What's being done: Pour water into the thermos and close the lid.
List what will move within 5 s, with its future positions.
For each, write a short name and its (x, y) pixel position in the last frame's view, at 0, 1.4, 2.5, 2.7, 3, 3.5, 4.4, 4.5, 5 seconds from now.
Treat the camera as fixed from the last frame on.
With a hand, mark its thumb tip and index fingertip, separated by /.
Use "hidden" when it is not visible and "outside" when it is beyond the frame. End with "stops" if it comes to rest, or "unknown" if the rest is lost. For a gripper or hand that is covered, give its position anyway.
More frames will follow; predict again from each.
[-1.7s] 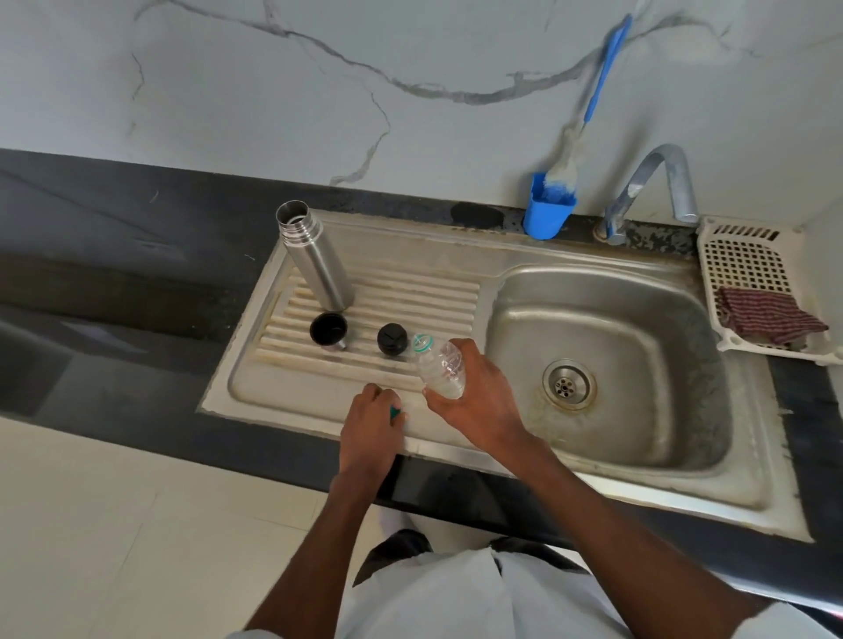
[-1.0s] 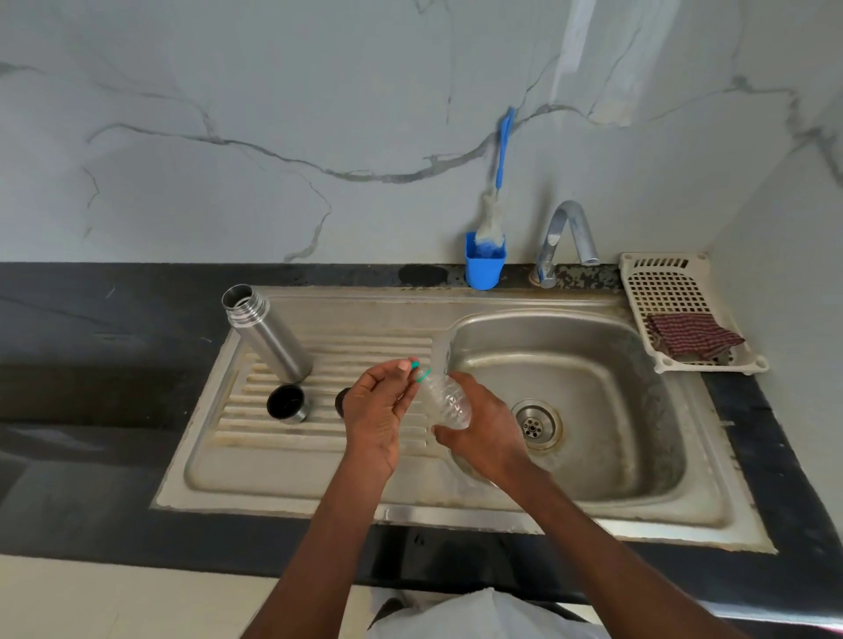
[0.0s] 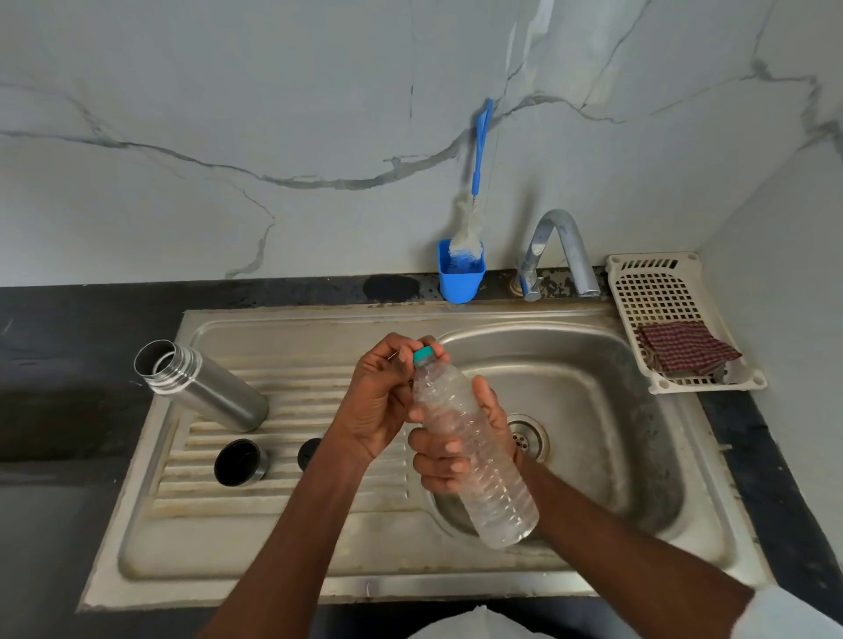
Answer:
clear plastic water bottle: (473, 451) (390, 252) (398, 263) stops
green bottle cap: (423, 356) (383, 210) (390, 220) stops
steel thermos body: (207, 389) (207, 389) (207, 389) (207, 389) (207, 389) (208, 389) (338, 381) (377, 394) (430, 423)
black thermos stopper: (308, 455) (308, 455) (308, 455) (308, 455) (308, 455) (332, 453) (465, 383) (478, 356) (475, 388)
left hand: (412, 350)/(418, 354) (373, 364)/(354, 328) (374, 365)/(353, 329) (347, 353)/(345, 334) (300, 441)/(309, 409) (241, 410)/(157, 402) (372, 399)/(322, 365) (414, 422)/(371, 382) (468, 450)/(428, 394)
right hand: (437, 383)/(384, 426) (374, 250)/(408, 231) (393, 294)/(422, 245) (406, 353)/(419, 333) (357, 448)/(361, 426) (324, 453)/(328, 422) (450, 399)/(463, 362) (478, 381)/(481, 326) (487, 416)/(458, 363)

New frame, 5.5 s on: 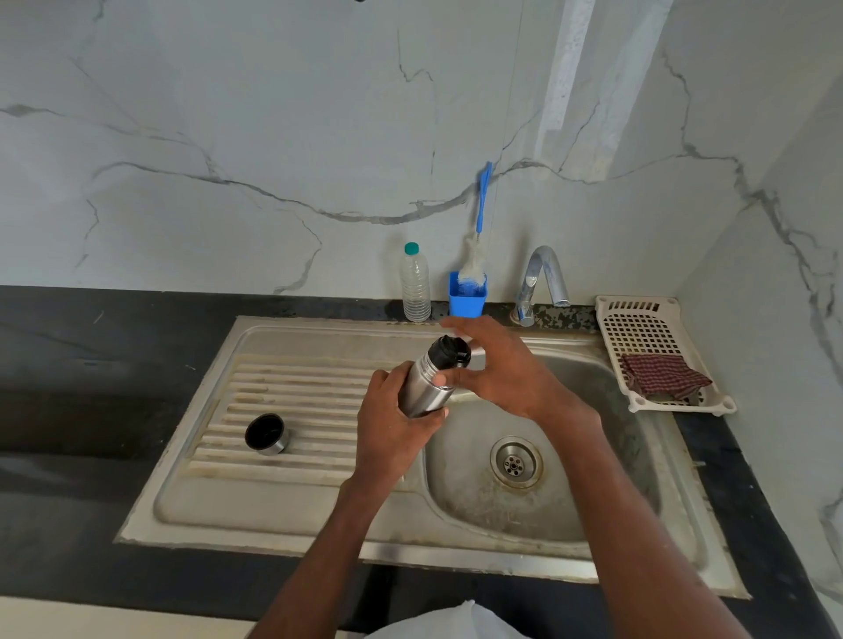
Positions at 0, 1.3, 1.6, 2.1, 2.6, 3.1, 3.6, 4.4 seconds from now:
steel thermos body: (418, 397) (403, 413) (398, 416) (361, 418) (296, 432) (177, 446) (222, 418) (388, 404)
black thermos stopper: (449, 352) (432, 368) (426, 371) (381, 373) (325, 379) (169, 402) (221, 374) (405, 364)
steel thermos cup lid: (267, 433) (267, 433) (267, 433) (267, 433) (267, 433) (265, 432) (325, 419) (481, 373)
left hand: (447, 411)/(418, 365) (431, 427)/(406, 384) (425, 430)/(400, 388) (391, 432)/(362, 392) (321, 441)/(288, 398) (206, 450)/(158, 426) (250, 424)/(215, 391) (411, 423)/(385, 374)
right hand: (441, 377)/(437, 324) (413, 380)/(429, 345) (404, 394)/(413, 350) (376, 395)/(375, 349) (305, 386)/(317, 370) (265, 452)/(261, 407) (310, 403)/(336, 410) (463, 380)/(479, 352)

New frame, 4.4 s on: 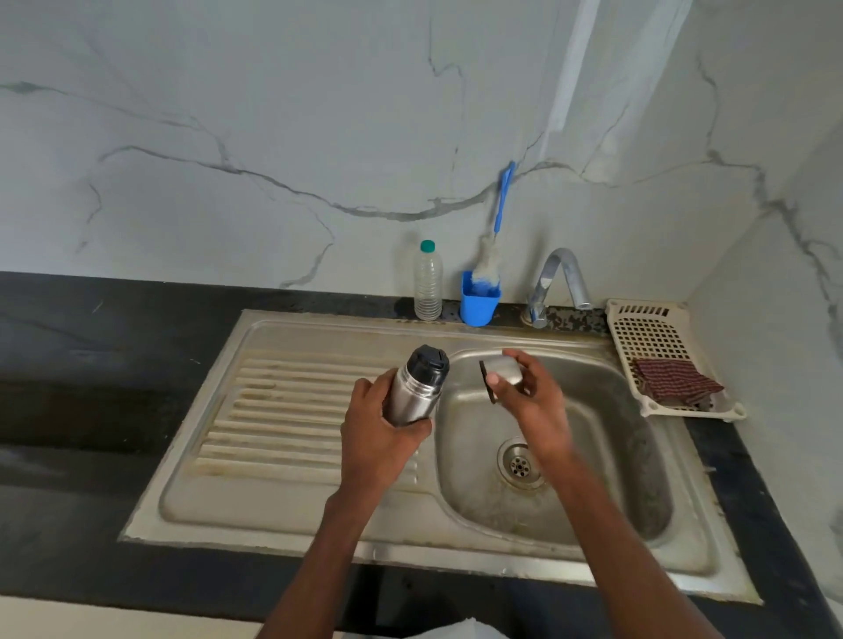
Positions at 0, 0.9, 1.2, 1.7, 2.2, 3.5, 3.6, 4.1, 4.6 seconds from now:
steel thermos body: (407, 404) (416, 436) (416, 440) (416, 440) (411, 437) (397, 394) stops
steel thermos cup lid: (502, 375) (458, 396) (459, 399) (460, 400) (456, 395) (436, 362) (436, 363) (427, 358) (427, 359)
left hand: (432, 425)/(406, 374) (448, 455)/(432, 392) (448, 458)/(431, 396) (446, 460)/(433, 398) (439, 456)/(429, 396) (425, 412)/(412, 358) (424, 411)/(410, 357) (419, 407)/(404, 353) (423, 407)/(405, 349)
right hand: (486, 383)/(501, 353) (454, 414)/(459, 372) (455, 414)/(455, 372) (450, 409)/(454, 373) (445, 400)/(453, 372) (427, 360)/(429, 333) (419, 367)/(418, 336) (403, 367)/(412, 327) (401, 345)/(412, 340)

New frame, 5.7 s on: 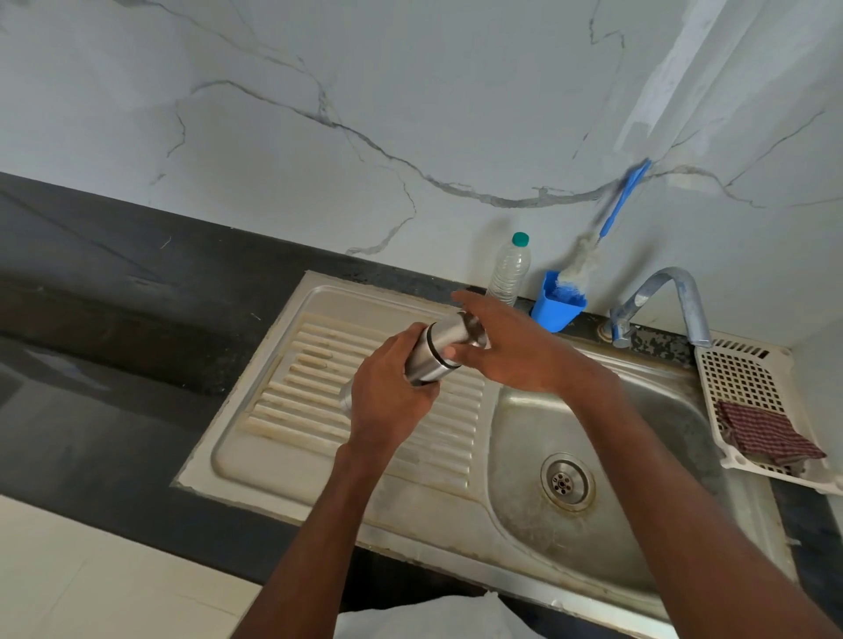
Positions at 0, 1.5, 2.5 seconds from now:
steel thermos body: (407, 368) (389, 387) (310, 356)
steel thermos cup lid: (456, 337) (443, 363) (311, 309)
left hand: (438, 384)/(424, 327) (425, 406)/(418, 343) (340, 349)/(300, 308)
right hand: (441, 347)/(450, 320) (421, 341)/(458, 357) (408, 329)/(425, 340)

